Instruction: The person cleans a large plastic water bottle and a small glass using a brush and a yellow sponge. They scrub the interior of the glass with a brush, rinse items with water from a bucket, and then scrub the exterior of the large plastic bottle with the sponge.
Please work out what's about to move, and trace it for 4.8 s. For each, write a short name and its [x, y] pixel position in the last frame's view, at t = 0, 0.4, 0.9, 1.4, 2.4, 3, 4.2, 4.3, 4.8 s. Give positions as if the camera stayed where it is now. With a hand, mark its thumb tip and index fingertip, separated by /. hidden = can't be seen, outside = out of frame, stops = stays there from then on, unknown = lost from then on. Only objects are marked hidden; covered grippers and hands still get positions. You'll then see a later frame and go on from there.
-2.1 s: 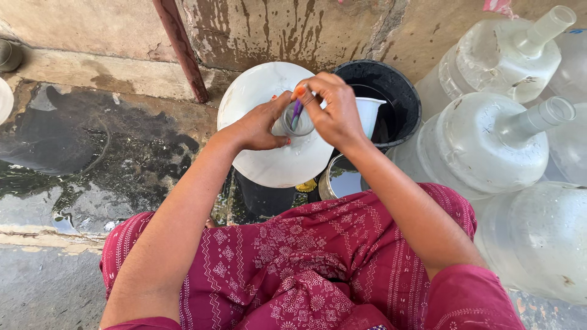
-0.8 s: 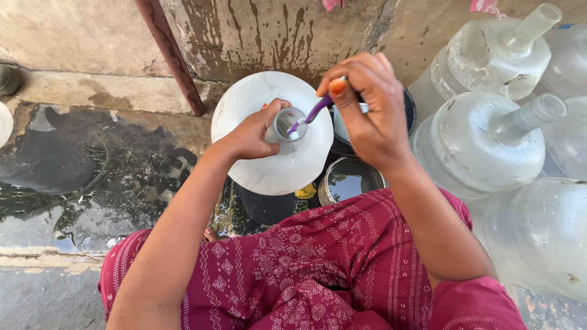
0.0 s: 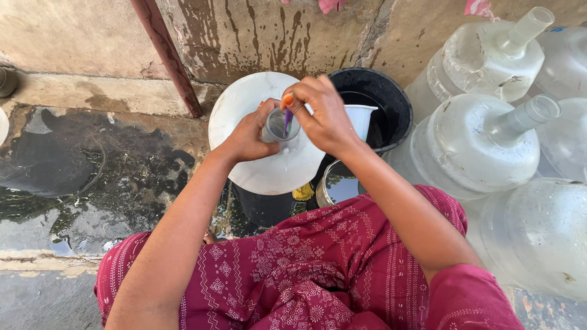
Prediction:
purple toothbrush: [288, 119] [289, 120] [297, 120] [286, 114] [304, 105] [310, 109] [297, 124] [284, 128] [299, 123]
right hand: [285, 96]/[286, 100] [293, 100]/[293, 103] [302, 97]/[304, 103] [299, 94]/[295, 98] [325, 72]/[320, 81] [330, 83]/[326, 94] [314, 112]/[308, 114] [293, 117]/[288, 118] [311, 106]/[310, 109]

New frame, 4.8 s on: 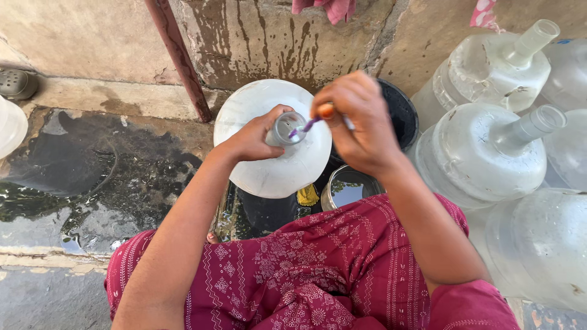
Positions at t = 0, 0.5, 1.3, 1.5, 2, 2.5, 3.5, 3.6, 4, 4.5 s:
purple toothbrush: [309, 125] [289, 117] [295, 129] [312, 116] [302, 121] [292, 128] [291, 122] [295, 124] stops
left hand: [282, 155]/[295, 114] [284, 147]/[282, 106] [285, 159]/[295, 115] [282, 157]/[293, 119] [279, 157]/[294, 123] [281, 156]/[294, 113] [285, 150]/[288, 107] [285, 153]/[291, 111] [284, 160]/[295, 116] [285, 155]/[294, 110]
right hand: [320, 109]/[319, 112] [305, 100]/[298, 106] [296, 111]/[295, 116] [338, 89]/[329, 94] [315, 101]/[310, 104] [296, 111]/[294, 115] [304, 111]/[299, 111] [306, 109]/[301, 113] [301, 115]/[296, 115] [300, 104]/[298, 103]

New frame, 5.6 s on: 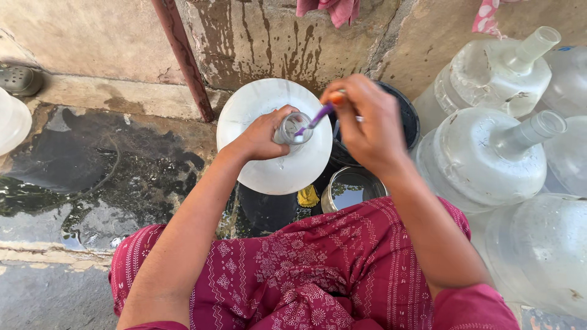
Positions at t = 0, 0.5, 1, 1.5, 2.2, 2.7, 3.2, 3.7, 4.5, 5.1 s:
purple toothbrush: [317, 118] [311, 121] [305, 124] [305, 133] [297, 119] [301, 126] [296, 125] [298, 121] [292, 116] [286, 145]
left hand: [286, 150]/[297, 119] [290, 149]/[300, 118] [292, 148]/[303, 114] [292, 150]/[307, 109] [293, 139]/[287, 100] [279, 155]/[295, 112] [279, 154]/[291, 120] [278, 156]/[293, 117] [289, 144]/[282, 104] [275, 158]/[287, 136]
right hand: [340, 101]/[338, 106] [330, 102]/[320, 100] [311, 111]/[308, 109] [309, 123]/[302, 120] [308, 107]/[302, 106] [308, 113]/[303, 112] [302, 109]/[299, 111] [306, 102]/[304, 109] [304, 98]/[300, 104] [291, 137]/[291, 134]

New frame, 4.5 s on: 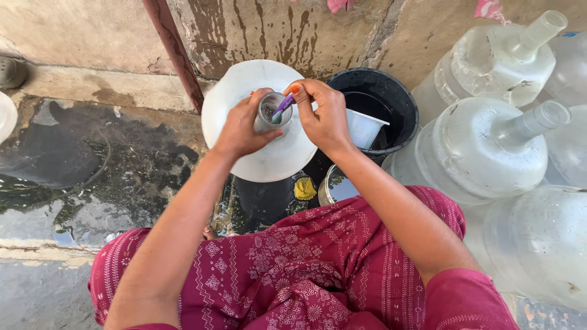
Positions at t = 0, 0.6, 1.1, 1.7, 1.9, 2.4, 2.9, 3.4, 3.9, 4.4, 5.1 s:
large translucent plastic water bottle: [261, 120] [262, 128] [258, 116] [262, 131] [261, 126] [270, 130] [274, 136] [274, 136] [269, 133] [257, 130] [265, 131]
purple toothbrush: [283, 105] [277, 137] [284, 105] [284, 117] [289, 109] [283, 114] [292, 126] [287, 127] [296, 113] [295, 108] [281, 129]
left hand: [282, 134]/[273, 92] [268, 149]/[280, 126] [281, 142]/[265, 89] [263, 153]/[275, 102] [279, 154]/[268, 90] [288, 150]/[281, 104] [289, 160]/[291, 116] [290, 161]/[290, 115] [292, 150]/[281, 102] [279, 151]/[280, 105] [277, 154]/[287, 117]
right hand: [295, 85]/[291, 92] [281, 128]/[282, 126] [293, 86]/[290, 92] [293, 96]/[292, 103] [297, 86]/[295, 93] [293, 93]/[290, 95] [287, 112]/[290, 117] [286, 112]/[285, 117] [312, 84]/[304, 97] [305, 95]/[303, 97] [291, 123]/[287, 121]

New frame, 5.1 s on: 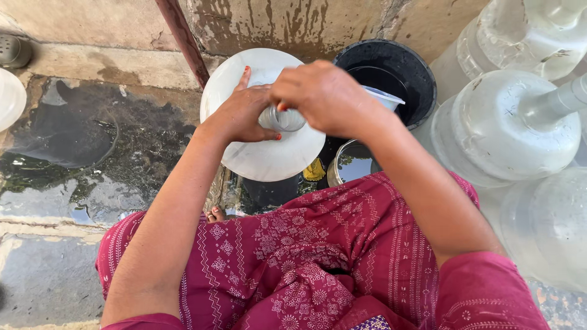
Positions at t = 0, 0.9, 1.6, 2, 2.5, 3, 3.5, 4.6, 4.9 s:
purple toothbrush: [278, 112] [287, 90] [285, 103] [291, 94] [293, 105] [289, 108] [295, 107] [292, 95] [313, 103]
left hand: [277, 139]/[286, 99] [290, 134]/[278, 82] [276, 142]/[281, 91] [292, 122]/[276, 81] [290, 143]/[301, 98] [298, 131]/[283, 85] [303, 125]/[281, 84] [302, 125]/[288, 90] [303, 124]/[286, 88]
right hand: [288, 105]/[284, 102] [301, 72]/[292, 80] [281, 83]/[281, 93] [300, 70]/[293, 82] [293, 80]/[297, 99] [290, 99]/[292, 99] [303, 94]/[301, 95] [295, 90]/[296, 89] [321, 89]/[322, 89]

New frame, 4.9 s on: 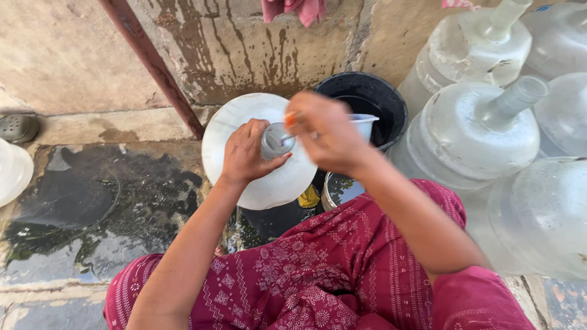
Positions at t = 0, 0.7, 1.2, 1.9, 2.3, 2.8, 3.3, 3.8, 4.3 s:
large translucent plastic water bottle: [260, 150] [259, 149] [263, 155] [264, 151] [263, 152] [261, 151] [250, 158] [252, 155] [254, 153]
purple toothbrush: [289, 137] [272, 136] [282, 133] [299, 128] [288, 137] [283, 142] [280, 142] [289, 135] [290, 133]
left hand: [288, 155]/[267, 126] [281, 153]/[265, 114] [278, 164]/[280, 124] [283, 160]/[284, 125] [284, 162]/[284, 126] [293, 164]/[279, 119] [274, 171]/[276, 128] [275, 167]/[281, 127] [274, 166]/[282, 130]
right hand: [293, 125]/[295, 124] [270, 131]/[273, 126] [274, 129]/[276, 128] [317, 101]/[312, 103] [287, 115]/[292, 122] [282, 118]/[288, 123] [291, 117]/[291, 125] [306, 109]/[303, 117] [305, 103]/[303, 108]

